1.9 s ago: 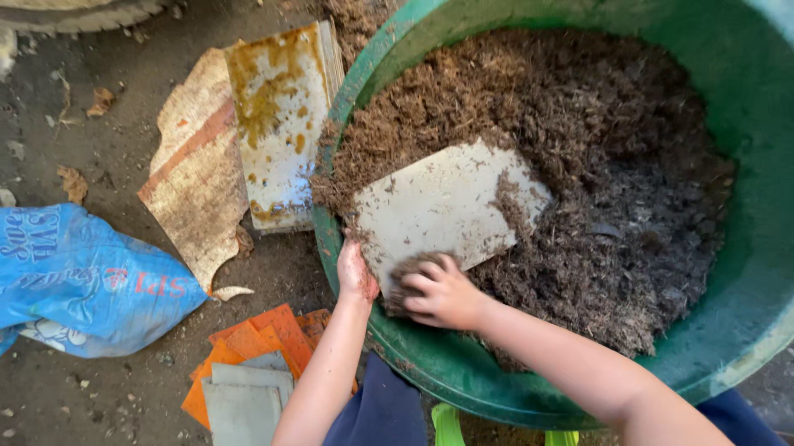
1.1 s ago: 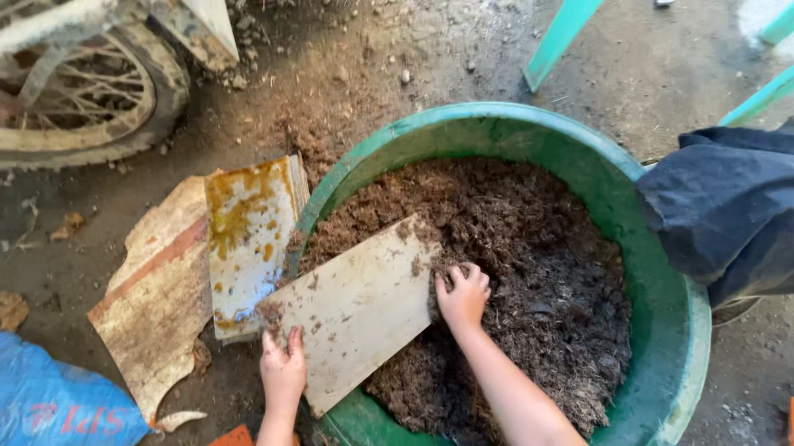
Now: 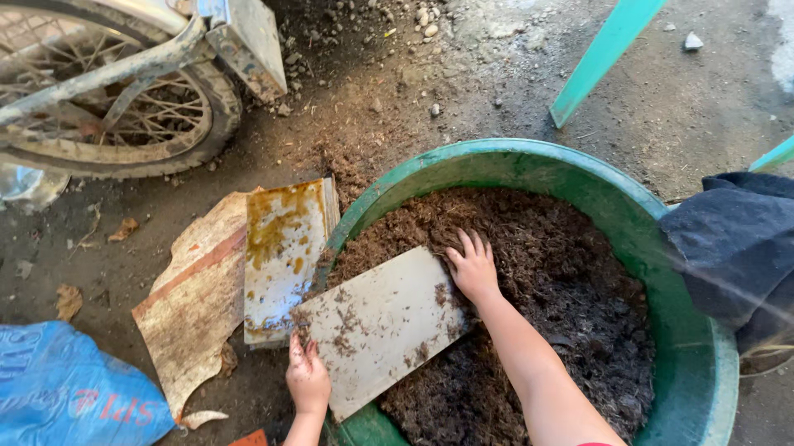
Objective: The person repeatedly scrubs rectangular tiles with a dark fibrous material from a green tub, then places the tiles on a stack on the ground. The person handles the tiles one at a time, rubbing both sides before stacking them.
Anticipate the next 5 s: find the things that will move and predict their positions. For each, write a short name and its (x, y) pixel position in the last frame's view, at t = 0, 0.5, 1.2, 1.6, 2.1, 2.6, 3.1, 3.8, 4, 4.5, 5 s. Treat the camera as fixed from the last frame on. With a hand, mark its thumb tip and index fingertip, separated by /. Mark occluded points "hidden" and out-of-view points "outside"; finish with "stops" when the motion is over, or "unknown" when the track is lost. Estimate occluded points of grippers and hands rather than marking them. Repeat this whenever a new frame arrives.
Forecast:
pale grey rectangular tile: (382, 327) (384, 315) (383, 324) (379, 329) (404, 321) (398, 323) (398, 326) (394, 327) stops
clump of dark brown fibre: (464, 242) (378, 346) (448, 274) (430, 250) (526, 232) (369, 271) (531, 271) (414, 350) (477, 331) (522, 283) (381, 287)
left hand: (311, 346)/(295, 333) (318, 336)/(303, 323) (309, 344)/(294, 331) (311, 345)/(296, 332) (322, 339)/(315, 327) (321, 337)/(312, 326) (319, 342)/(309, 332) stops
right hand: (446, 258)/(446, 246) (366, 353)/(371, 331) (421, 285)/(426, 266) (407, 263)/(405, 244) (505, 263)/(503, 230) (356, 297)/(365, 275) (501, 293)/(488, 265) (414, 361)/(423, 330) (473, 330)/(488, 301) (498, 300)/(510, 279) (365, 297)/(358, 274)

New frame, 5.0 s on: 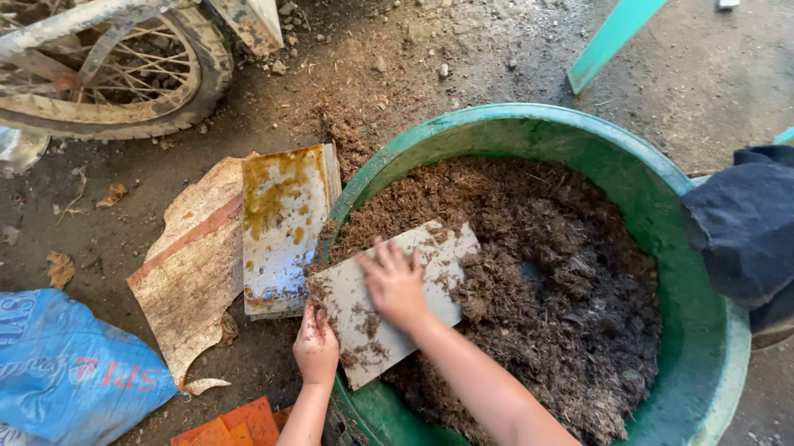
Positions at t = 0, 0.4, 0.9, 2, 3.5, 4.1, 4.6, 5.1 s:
pale grey rectangular tile: (395, 300) (406, 291) (429, 285) (451, 256) (435, 227) (389, 214) outside outside
clump of dark brown fibre: (385, 258) (499, 258) (529, 317) hidden hidden hidden hidden hidden
left hand: (321, 317)/(310, 303) (333, 309)/(323, 293) (345, 293)/(331, 271) (350, 308)/(341, 286) (367, 263)/(358, 234) (333, 236)/(339, 226) outside outside
right hand: (368, 268)/(361, 244) (481, 261)/(487, 233) (520, 351)/(515, 309) (508, 238)/(512, 209) (532, 212)/(527, 202) (503, 186)/(494, 131) (526, 244)/(530, 214) (534, 281)/(529, 251)

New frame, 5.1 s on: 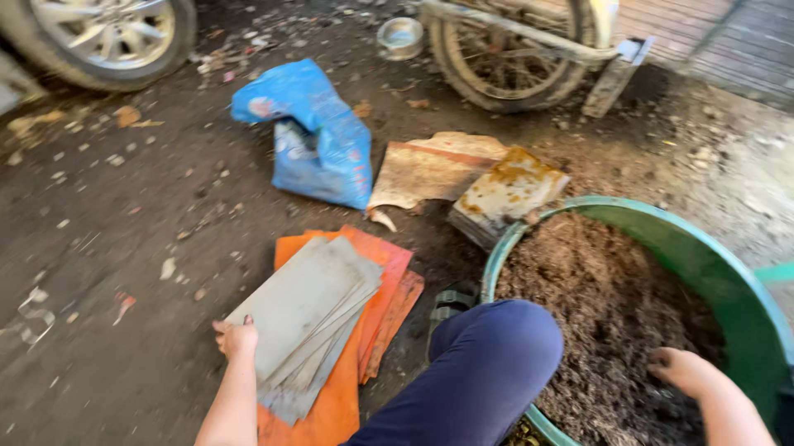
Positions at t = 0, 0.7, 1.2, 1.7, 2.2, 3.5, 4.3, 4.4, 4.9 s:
pale grey rectangular tile: (295, 304) (311, 287) stops
rectangular tile with yellow-brown stains: (510, 192) (510, 192) (509, 202) (512, 192) (558, 149) (550, 282) (549, 285) stops
clump of dark brown fibre: hidden hidden hidden hidden (585, 386) (535, 279) (550, 287) (518, 262) (596, 328)
left hand: (256, 309)/(217, 316) (450, 211)/(443, 209) (447, 217)/(439, 222) (444, 200)/(440, 201) (438, 159)/(432, 156) (488, 259)/(491, 240) (482, 258)/(488, 238) stops
right hand: (636, 367)/(642, 352) (498, 401)/(533, 365) (492, 411)/(528, 383) (492, 410)/(528, 383) (577, 382)/(590, 373) (510, 278)/(538, 263) (534, 290)/(538, 282) (514, 272)/(518, 263) (582, 317)/(594, 317)

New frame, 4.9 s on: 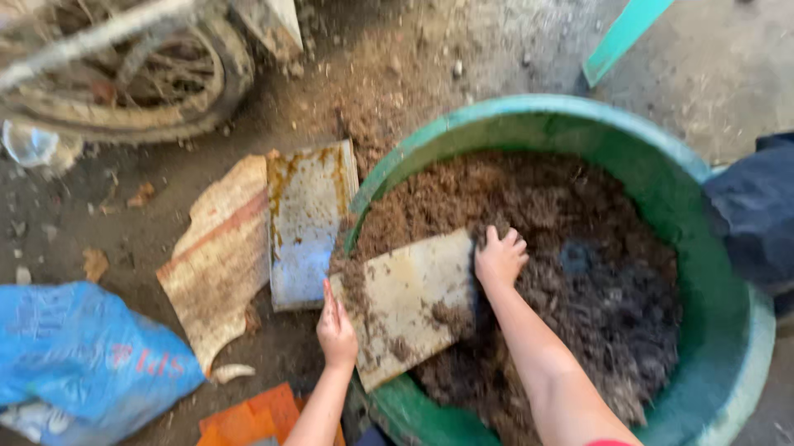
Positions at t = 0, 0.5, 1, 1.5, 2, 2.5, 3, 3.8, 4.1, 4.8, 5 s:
rectangular tile with yellow-brown stains: (404, 304) (410, 294) (416, 303) (419, 299) (417, 305) (416, 299) (422, 302) stops
clump of dark brown fibre: (496, 242) (396, 303) (532, 267) (424, 309) (505, 244) (418, 321) (547, 252) (398, 325) (388, 298) (373, 308) (353, 260)
right hand: (478, 245)/(487, 231) (383, 328)/(390, 301) (513, 285)/(503, 259) (404, 328)/(411, 288) (488, 259)/(489, 230) (414, 348)/(409, 312) (516, 264)/(537, 219) (398, 357)/(396, 308) (368, 333)/(358, 305) (370, 322)/(354, 313) (353, 282)/(341, 273)

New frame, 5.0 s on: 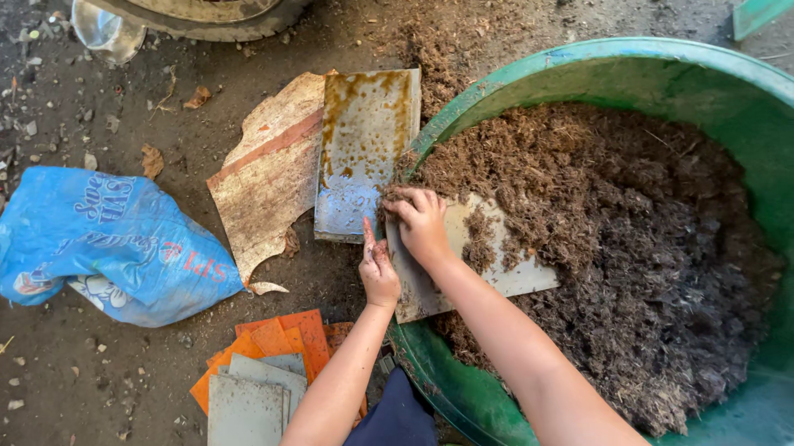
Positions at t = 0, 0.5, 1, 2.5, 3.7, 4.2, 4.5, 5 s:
rectangular tile with yellow-brown stains: (469, 254) (467, 251) (465, 253) (465, 253) (461, 256) (455, 256) (460, 253) (460, 235)
clump of dark brown fibre: (403, 201) (421, 274) (514, 196) (407, 270) (533, 264) (493, 203) (589, 212) hidden
left hand: (377, 241)/(364, 219) (374, 246)/(372, 224) (375, 247)/(371, 226) (365, 249)/(380, 231) (373, 249)/(378, 231) (366, 252)/(366, 232) (392, 251)/(375, 224) (539, 266)/(542, 265)
right hand: (399, 223)/(389, 211) (412, 292)/(404, 288) (495, 209)/(498, 190) (408, 303)/(396, 283) (506, 282)/(515, 262) (469, 215)/(473, 194) (565, 221)/(566, 192) (641, 312)/(628, 258)

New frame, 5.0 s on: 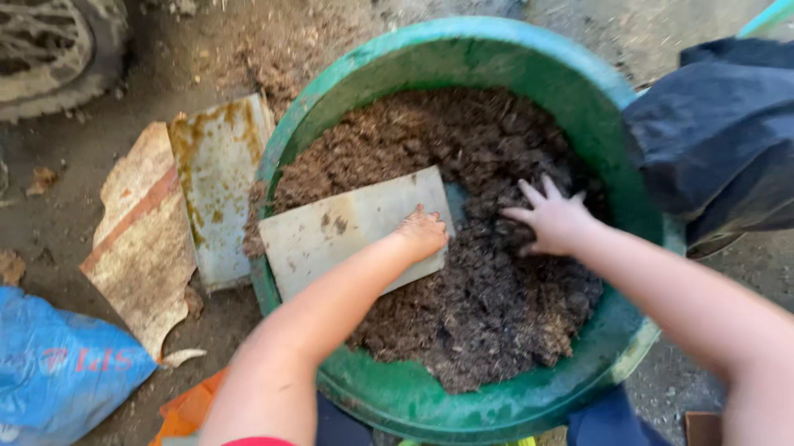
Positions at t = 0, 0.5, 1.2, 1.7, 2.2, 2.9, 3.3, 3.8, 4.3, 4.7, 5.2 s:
rectangular tile with yellow-brown stains: (357, 238) (345, 223) (393, 228) (398, 233) (381, 241) (379, 246) (372, 249) (371, 251) (370, 251) (367, 253) (381, 245)
clump of dark brown fibre: hidden hidden hidden (539, 189) (355, 248) (356, 276) (472, 218) (349, 209) (401, 186) (451, 177) (553, 209)
left hand: (435, 243)/(439, 240) (436, 214)/(439, 203) (323, 258)/(340, 250) (319, 274)/(321, 261) (300, 281)/(319, 258) (307, 281)/(308, 268) (303, 283)/(300, 266) (303, 287)/(297, 274) (303, 286)/(298, 269) (300, 288)/(291, 276) (305, 279)/(310, 262)
right hand: (525, 256)/(503, 213) (500, 263)/(486, 215) (499, 230)/(504, 166) (534, 206)/(526, 173) (347, 255)/(346, 211) (368, 278)/(364, 251) (453, 221)/(463, 197) (346, 214)/(343, 186) (391, 189)/(392, 168) (429, 192)/(426, 163) (533, 246)/(530, 193)

